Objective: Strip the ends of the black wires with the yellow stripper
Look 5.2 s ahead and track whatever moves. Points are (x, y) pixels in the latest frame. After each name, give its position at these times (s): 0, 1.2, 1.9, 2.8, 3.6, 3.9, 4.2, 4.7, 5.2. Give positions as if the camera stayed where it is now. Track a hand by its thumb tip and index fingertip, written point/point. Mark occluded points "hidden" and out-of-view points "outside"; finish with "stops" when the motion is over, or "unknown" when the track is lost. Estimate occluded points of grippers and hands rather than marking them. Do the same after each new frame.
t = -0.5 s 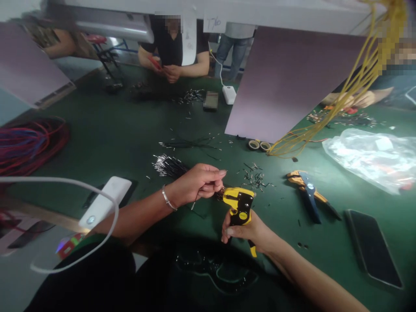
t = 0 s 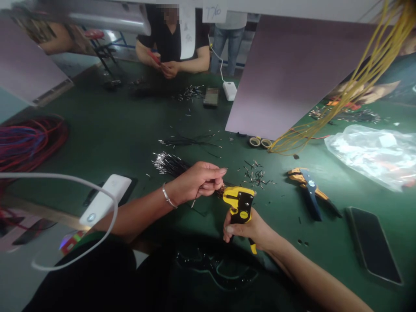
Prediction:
yellow and black wire stripper: (241, 209) (241, 207) (241, 202) (245, 205) (242, 209) (243, 203) (249, 199) (245, 205) (246, 201)
short black wire: (201, 188) (202, 186) (206, 191) (208, 184) (205, 183) (206, 186) (212, 181) (207, 178) (208, 191)
left hand: (228, 172)/(218, 184) (228, 169)/(217, 182) (230, 171)/(219, 187) (229, 169)/(219, 182) (226, 168)/(216, 183) (231, 170)/(219, 185) (233, 166)/(221, 179) (228, 162)/(217, 174) (234, 173)/(223, 190)
right hand: (225, 230)/(227, 226) (225, 219)/(231, 221) (227, 214)/(235, 226) (229, 214)/(238, 228) (235, 215)/(238, 219) (235, 212)/(235, 211) (236, 209)/(239, 212) (233, 214)/(239, 222) (231, 211)/(238, 222)

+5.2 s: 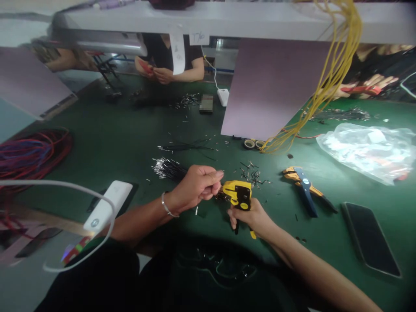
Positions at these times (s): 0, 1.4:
yellow and black wire stripper: (240, 200) (233, 217)
right hand: (227, 210)/(234, 221) (224, 226)/(231, 230)

